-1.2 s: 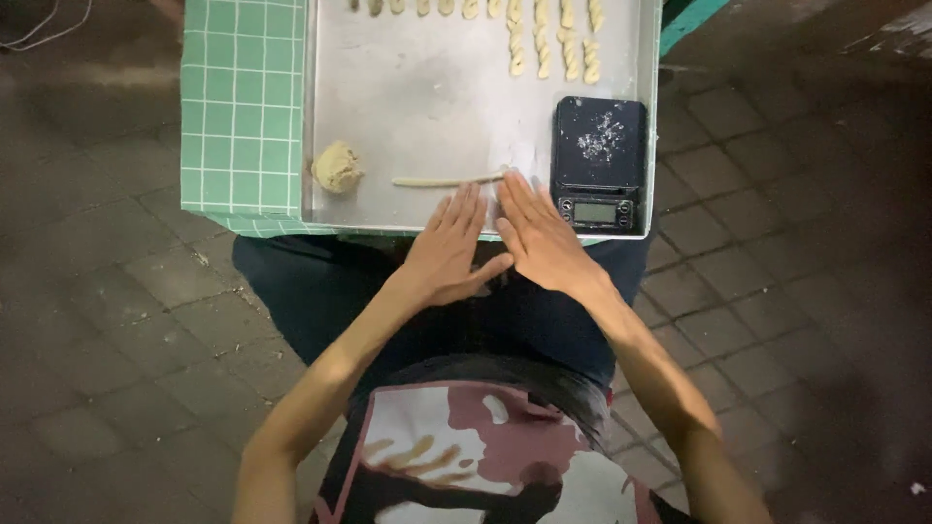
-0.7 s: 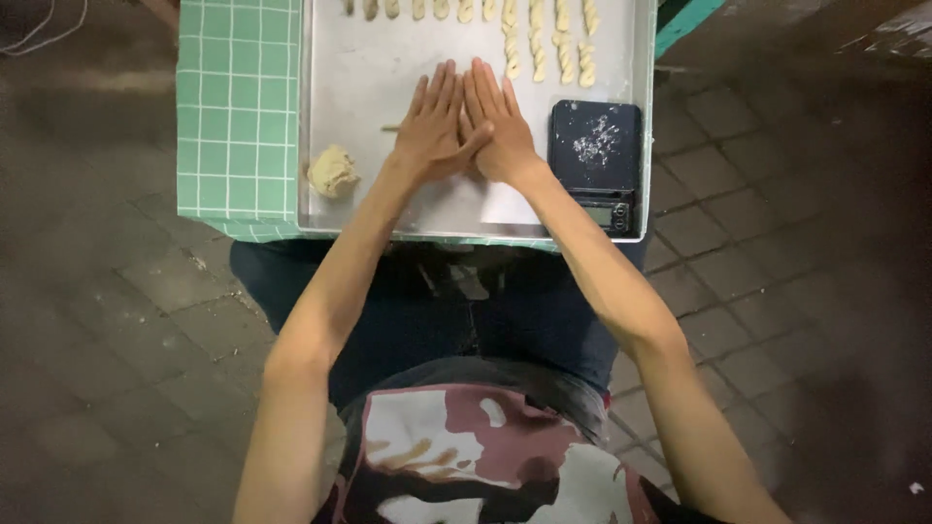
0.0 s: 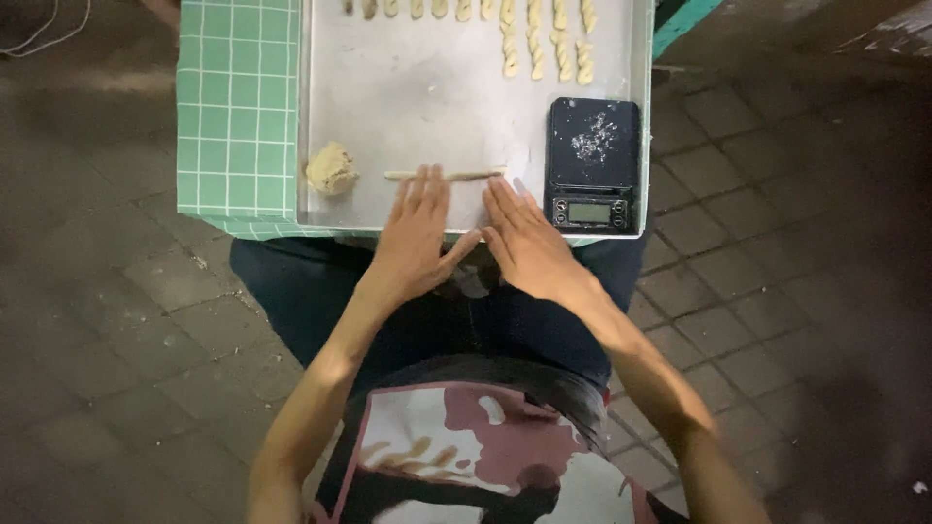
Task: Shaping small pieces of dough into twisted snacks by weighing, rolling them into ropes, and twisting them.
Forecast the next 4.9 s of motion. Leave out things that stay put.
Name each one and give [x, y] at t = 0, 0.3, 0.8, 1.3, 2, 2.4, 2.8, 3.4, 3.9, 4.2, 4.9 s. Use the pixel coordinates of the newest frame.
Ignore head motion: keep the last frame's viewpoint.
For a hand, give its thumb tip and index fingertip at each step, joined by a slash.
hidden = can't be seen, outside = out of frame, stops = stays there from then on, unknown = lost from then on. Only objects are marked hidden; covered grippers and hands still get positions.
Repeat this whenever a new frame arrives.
thin rope of dough: [446, 176] [445, 163] [444, 172] [443, 182] [443, 176] [443, 173] [446, 192] [449, 193] [462, 183] [462, 204] [469, 169]
left hand: [485, 238]/[447, 184] [463, 229]/[430, 181] [452, 145]/[421, 89] [469, 266]/[435, 212] [467, 115]/[427, 61] [470, 223]/[438, 174] [413, 213]/[402, 188] [406, 200]/[402, 192] [423, 172]/[421, 154] [454, 171]/[442, 146] [477, 178]/[476, 142]
right hand: [484, 237]/[483, 193] [450, 208]/[451, 167] [432, 122]/[437, 73] [455, 238]/[456, 195] [441, 97]/[437, 51] [465, 220]/[454, 170] [508, 200]/[504, 172] [504, 190]/[501, 186] [500, 174]/[500, 155] [476, 164]/[477, 154] [483, 155]/[473, 145]

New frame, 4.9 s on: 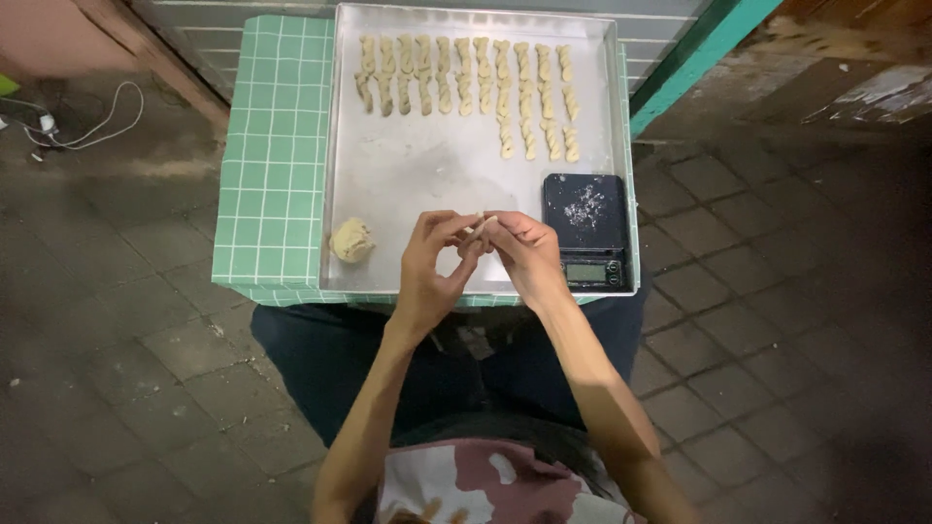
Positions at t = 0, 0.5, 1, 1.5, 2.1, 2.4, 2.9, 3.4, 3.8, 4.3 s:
thin rope of dough: [473, 237] [484, 227] [479, 229] [480, 229] [487, 226] [485, 225] [494, 219] [495, 216] [498, 207] [497, 138]
left hand: [480, 245]/[479, 215] [479, 254]/[475, 232] [479, 235]/[479, 246] [464, 230]/[454, 221] [474, 234]/[476, 232] [466, 231]/[456, 220] [483, 240]/[475, 232] [478, 231]/[468, 220] [501, 237]/[485, 206] [488, 168]/[486, 145]
right hand: [485, 225]/[477, 217] [496, 213]/[495, 203] [494, 219]/[496, 207] [493, 223]/[497, 209] [505, 219]/[505, 207] [502, 222]/[504, 209] [511, 213]/[511, 201] [513, 211]/[514, 196] [523, 196]/[522, 185] [507, 118]/[506, 112]

